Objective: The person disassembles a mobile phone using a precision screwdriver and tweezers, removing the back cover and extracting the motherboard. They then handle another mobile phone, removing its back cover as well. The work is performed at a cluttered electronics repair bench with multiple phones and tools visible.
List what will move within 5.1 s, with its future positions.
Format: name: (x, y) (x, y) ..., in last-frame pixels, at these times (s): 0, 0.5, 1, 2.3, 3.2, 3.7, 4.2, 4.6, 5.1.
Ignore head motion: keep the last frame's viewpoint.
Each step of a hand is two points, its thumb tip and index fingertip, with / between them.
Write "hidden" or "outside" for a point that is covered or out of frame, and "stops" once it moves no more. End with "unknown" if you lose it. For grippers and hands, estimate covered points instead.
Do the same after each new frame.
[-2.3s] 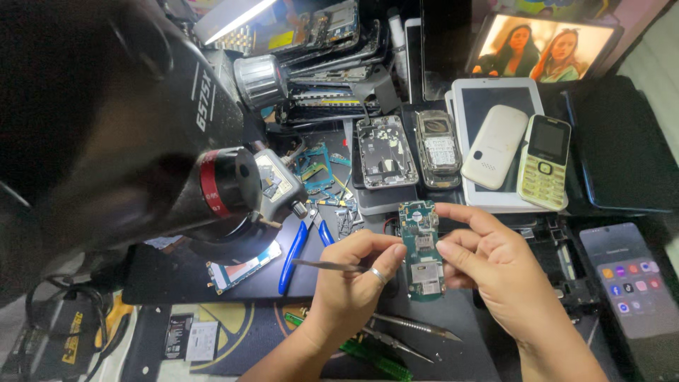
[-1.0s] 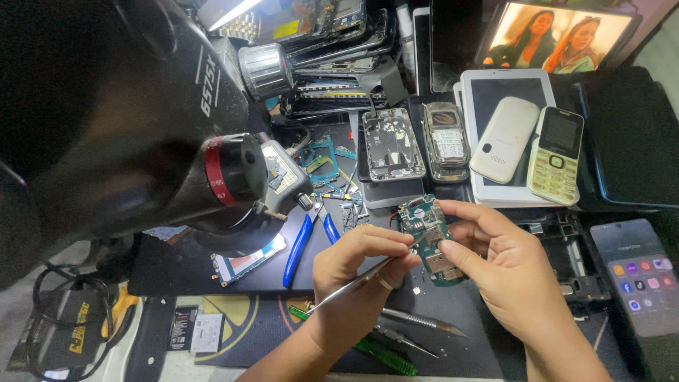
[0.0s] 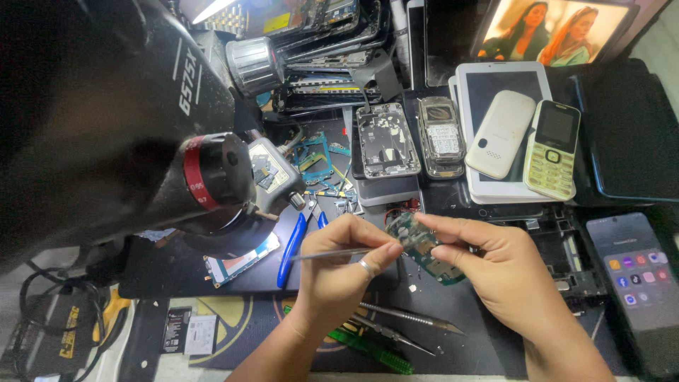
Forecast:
green phone circuit board: (426, 247) (438, 242) (445, 248) (422, 233) (411, 218) (413, 222) (438, 241) (450, 232) (447, 229)
thin metal pry tool: (342, 253) (341, 263) (338, 256) (350, 267) (348, 275) (347, 278) (355, 258) (374, 257) (369, 254)
left hand: (394, 250)/(386, 248) (400, 251)/(395, 251) (394, 253)/(380, 252) (391, 242)/(380, 239) (377, 242)/(370, 242) (379, 242)/(370, 244) (397, 242)/(383, 237) (406, 259)/(397, 229) (399, 252)/(391, 228)
right hand: (436, 256)/(425, 217) (452, 224)/(441, 219) (442, 250)/(437, 231) (441, 245)/(448, 226) (457, 267)/(465, 256) (436, 265)/(460, 264) (481, 232)/(478, 216) (495, 217)/(489, 201) (516, 204)/(498, 192)

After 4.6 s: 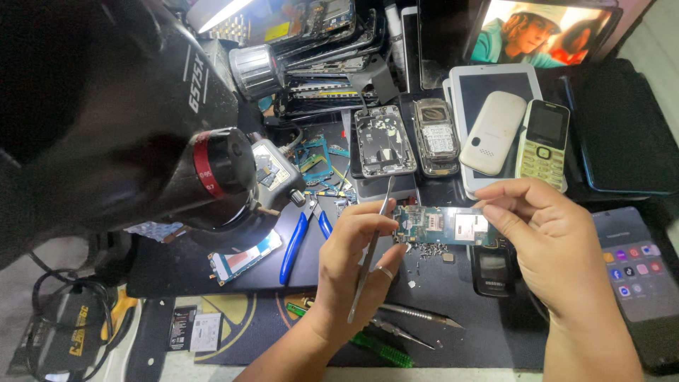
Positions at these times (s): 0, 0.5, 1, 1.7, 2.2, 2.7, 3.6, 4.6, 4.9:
green phone circuit board: (443, 226) (440, 223) (435, 219) (437, 222) (438, 235) (441, 242) (432, 235) (429, 238) (443, 220)
thin metal pry tool: (370, 251) (366, 249) (362, 246) (372, 255) (385, 275) (391, 280) (352, 262) (344, 260) (352, 264)
left hand: (401, 253)/(391, 223) (395, 246)/(385, 223) (390, 242)/(383, 220) (401, 250)/(388, 224) (413, 258)/(409, 249) (405, 276)/(416, 261) (395, 244)/(379, 228) (384, 233)/(390, 215) (379, 235)/(382, 208)
right hand: (487, 211)/(481, 196) (505, 198)/(489, 187) (487, 205)/(481, 187) (482, 208)/(492, 182) (461, 214)/(467, 191) (464, 235)/(449, 216) (473, 215)/(457, 212) (429, 259)/(420, 221) (452, 218)/(436, 209)

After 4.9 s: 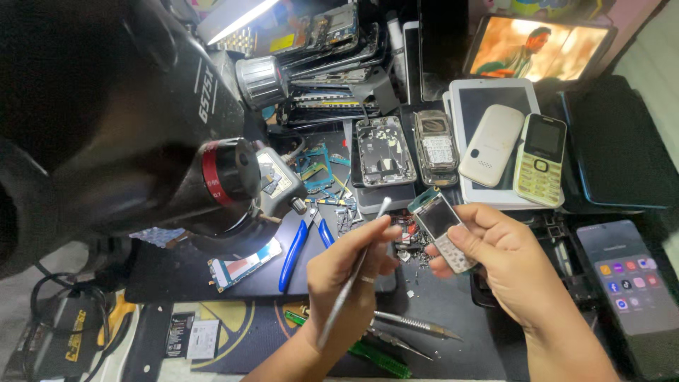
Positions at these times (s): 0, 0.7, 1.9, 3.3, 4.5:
green phone circuit board: (445, 230) (439, 230) (448, 255) (431, 255) (425, 255)
thin metal pry tool: (353, 273) (387, 304) (361, 310) (391, 322) (376, 312)
left hand: (381, 244)/(384, 217) (411, 270)/(419, 258) (400, 261)/(394, 254) (429, 287)/(425, 269) (427, 277)/(418, 265)
right hand: (453, 229)/(437, 220) (449, 229)/(440, 226) (451, 243)/(423, 236) (451, 235)/(425, 255) (448, 233)/(418, 248)

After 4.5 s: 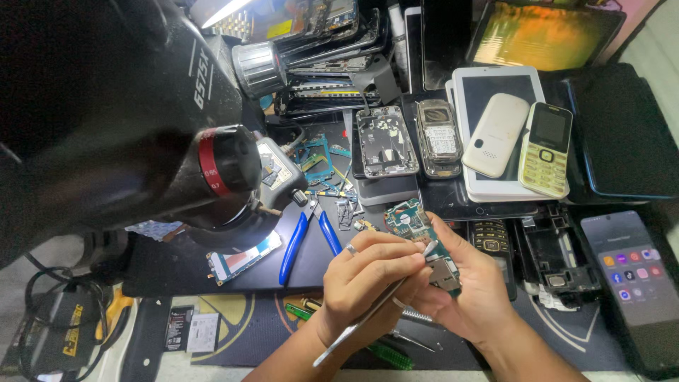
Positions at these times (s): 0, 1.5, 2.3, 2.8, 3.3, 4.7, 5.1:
green phone circuit board: (424, 246) (445, 229) (438, 226) (430, 233) (429, 236) (407, 259) (390, 268)
thin metal pry tool: (377, 303) (354, 270) (360, 303) (361, 298) (359, 301) (333, 283) (313, 303)
left hand: (428, 268)/(419, 256) (398, 248)/(393, 235) (401, 253)/(401, 246) (402, 262)/(401, 255) (402, 258)/(403, 254) (389, 245)/(377, 238) (361, 276)/(357, 268)
right hand: (448, 224)/(418, 239) (464, 209)/(442, 201) (435, 233)/(446, 206) (427, 237)/(431, 214) (424, 240)/(429, 221) (407, 264)/(418, 234) (398, 270)/(413, 250)

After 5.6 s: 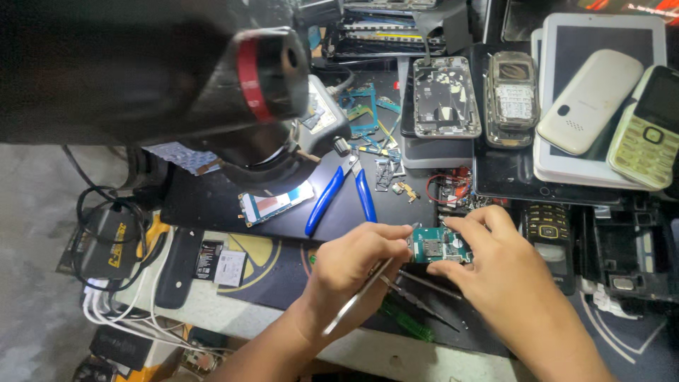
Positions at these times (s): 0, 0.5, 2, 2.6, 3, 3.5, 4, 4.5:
green phone circuit board: (426, 245) (435, 243) (436, 238) stops
thin metal pry tool: (366, 286) (390, 297) (422, 302) (404, 259) (397, 264) (401, 267) (393, 262) (390, 264)
left hand: (404, 253)/(399, 247) (424, 262)/(418, 261) (446, 265)/(429, 264) (441, 234)/(419, 238) (437, 239)/(417, 243) (441, 240)/(420, 243) (435, 238)/(417, 240) (434, 237)/(414, 241)
right hand: (432, 268)/(448, 223) (443, 269)/(453, 228) (443, 262)/(464, 232) (442, 261)/(457, 229) (440, 263)/(457, 226) (441, 263)/(461, 233) stops

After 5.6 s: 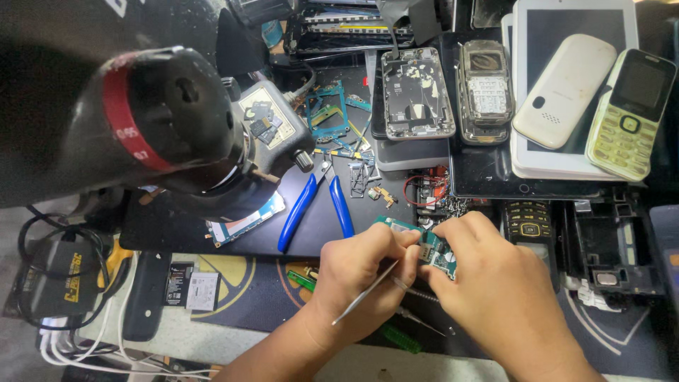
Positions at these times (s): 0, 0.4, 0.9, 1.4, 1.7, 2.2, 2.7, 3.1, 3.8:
green phone circuit board: (423, 244) (422, 243) (424, 242) (423, 239) (420, 241) (420, 242) (476, 188) (489, 210) (509, 206)
thin metal pry tool: (377, 283) (356, 278) (363, 291) (371, 294) (377, 304) (369, 304) (336, 348) (426, 318) (428, 349)
left hand: (419, 249)/(397, 254) (410, 257)/(392, 255) (412, 272)/(394, 270) (416, 269)/(396, 267) (408, 281)/(403, 273) (410, 276)/(401, 270) (400, 334)/(399, 310) (501, 290)/(531, 251) (449, 294)/(458, 283)
right hand: (421, 273)/(440, 234) (424, 268)/(439, 227) (432, 265)/(449, 227) (433, 264)/(449, 228) (426, 263)/(445, 231) (426, 263)/(443, 227) (474, 243)/(468, 203) (499, 257)/(462, 222) (518, 229)/(468, 197)

